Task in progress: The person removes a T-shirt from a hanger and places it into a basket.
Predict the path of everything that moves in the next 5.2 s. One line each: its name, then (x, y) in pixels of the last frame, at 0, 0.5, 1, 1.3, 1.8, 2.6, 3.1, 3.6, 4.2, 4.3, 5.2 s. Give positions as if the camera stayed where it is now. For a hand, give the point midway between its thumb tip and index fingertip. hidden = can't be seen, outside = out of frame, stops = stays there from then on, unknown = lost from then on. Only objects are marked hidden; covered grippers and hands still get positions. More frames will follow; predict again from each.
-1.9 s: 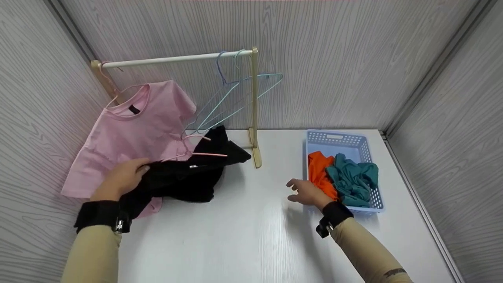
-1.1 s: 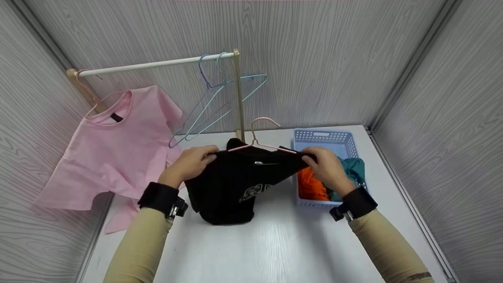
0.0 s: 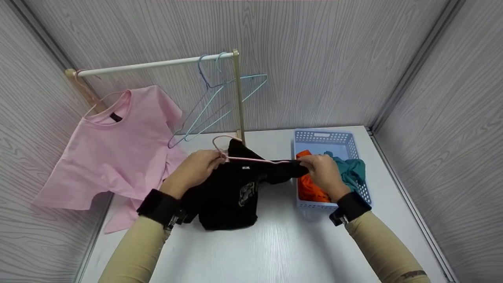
black T-shirt: (234, 189) (233, 192) (235, 199) (237, 199) (237, 203) (235, 208) (237, 213) stops
pink wire hanger: (234, 160) (234, 158) (248, 150) (249, 144) (251, 141) (244, 145) (217, 145) (206, 130) (214, 93) (214, 89) (220, 96)
left hand: (222, 157) (219, 159) (237, 148) (241, 141) (244, 138) (237, 138) (214, 140) (201, 120) (209, 88) (210, 85) (217, 104)
right hand: (296, 158) (291, 164) (260, 187) (250, 200) (231, 203) (224, 228) (254, 214) (268, 210) (275, 212) (275, 212) (270, 216)

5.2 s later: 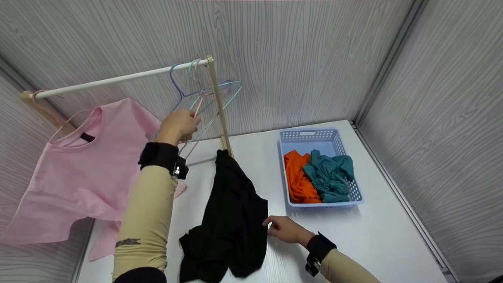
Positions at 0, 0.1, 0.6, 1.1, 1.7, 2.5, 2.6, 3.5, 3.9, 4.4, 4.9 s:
black T-shirt: (230, 222) (230, 222) (230, 222) (229, 224) (248, 228) (268, 211) (276, 201) (301, 164) (302, 153) (305, 143) (302, 147)
left hand: (196, 115) (192, 125) (166, 174) (182, 205) (189, 210) (191, 204) (191, 204) (188, 213) (183, 216) (182, 219) (188, 219)
right hand: (263, 224) (260, 223) (236, 211) (229, 222) (252, 216) (266, 183) (273, 172) (303, 150) (309, 132) (310, 138) (298, 161)

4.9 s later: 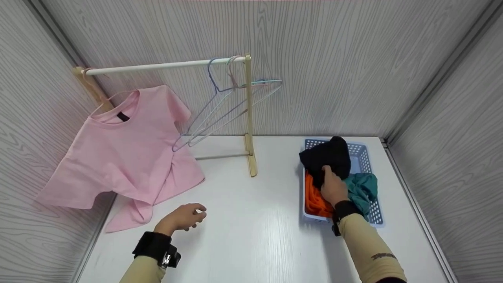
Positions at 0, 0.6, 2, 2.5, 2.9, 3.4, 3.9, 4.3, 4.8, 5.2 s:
pink T-shirt: (126, 153) (126, 153) hidden (145, 153) (149, 153) (158, 146) (149, 155) (138, 184) (169, 189) (227, 199)
pink wire hanger: (109, 101) (109, 101) hidden (116, 101) (126, 103) (142, 90) (130, 109) (133, 152) (175, 175) (233, 173)
right hand: (320, 171) (316, 171) (269, 201) (269, 203) (267, 204) (271, 206) (273, 207) (275, 207) (278, 194) (293, 179)

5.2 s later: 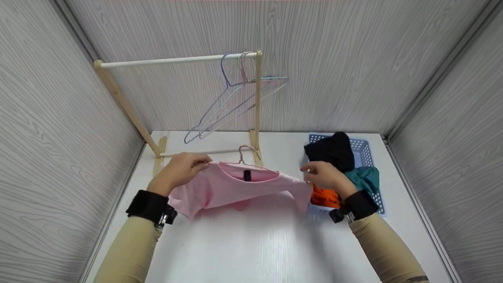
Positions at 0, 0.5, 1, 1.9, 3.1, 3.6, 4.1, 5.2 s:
pink T-shirt: (236, 189) (262, 183) (256, 191) (252, 188) (250, 193) (247, 200) (246, 206) (249, 206)
pink wire hanger: (242, 164) (269, 152) (254, 161) (229, 159) (241, 157) (253, 155) (259, 154) (259, 145)
left hand: (207, 160) (235, 152) (245, 152) (224, 152) (232, 154) (244, 149) (252, 145) (251, 135)
right hand: (300, 169) (312, 162) (297, 165) (304, 165) (292, 168) (264, 180) (244, 206) (232, 220)

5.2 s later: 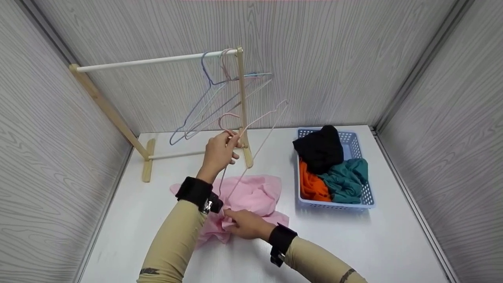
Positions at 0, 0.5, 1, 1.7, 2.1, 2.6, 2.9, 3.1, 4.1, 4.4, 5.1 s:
pink T-shirt: (240, 204) (238, 206) (229, 210) (229, 210) (229, 210) (229, 210) (229, 210) (229, 210) (229, 210) (229, 212) (251, 215)
pink wire hanger: (244, 143) (239, 142) (217, 154) (150, 161) (159, 117) (185, 80) (194, 83) (189, 79) (194, 97) stops
left hand: (236, 133) (230, 129) (210, 146) (147, 153) (154, 105) (180, 73) (189, 74) (186, 72) (153, 116) (146, 150) (203, 183)
right hand: (222, 219) (229, 226) (247, 211) (264, 206) (266, 206) (272, 209) (272, 211) (271, 212) (252, 205) (241, 219) (249, 210)

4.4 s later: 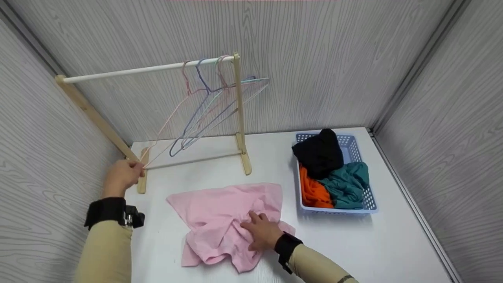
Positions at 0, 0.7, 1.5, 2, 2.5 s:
pink T-shirt: (229, 222) (253, 224) (258, 221) (305, 152) (336, 160)
left hand: (141, 162) (202, 193) (204, 197) (203, 201) (202, 206)
right hand: (242, 229) (250, 219) (263, 203) (309, 142) (332, 149)

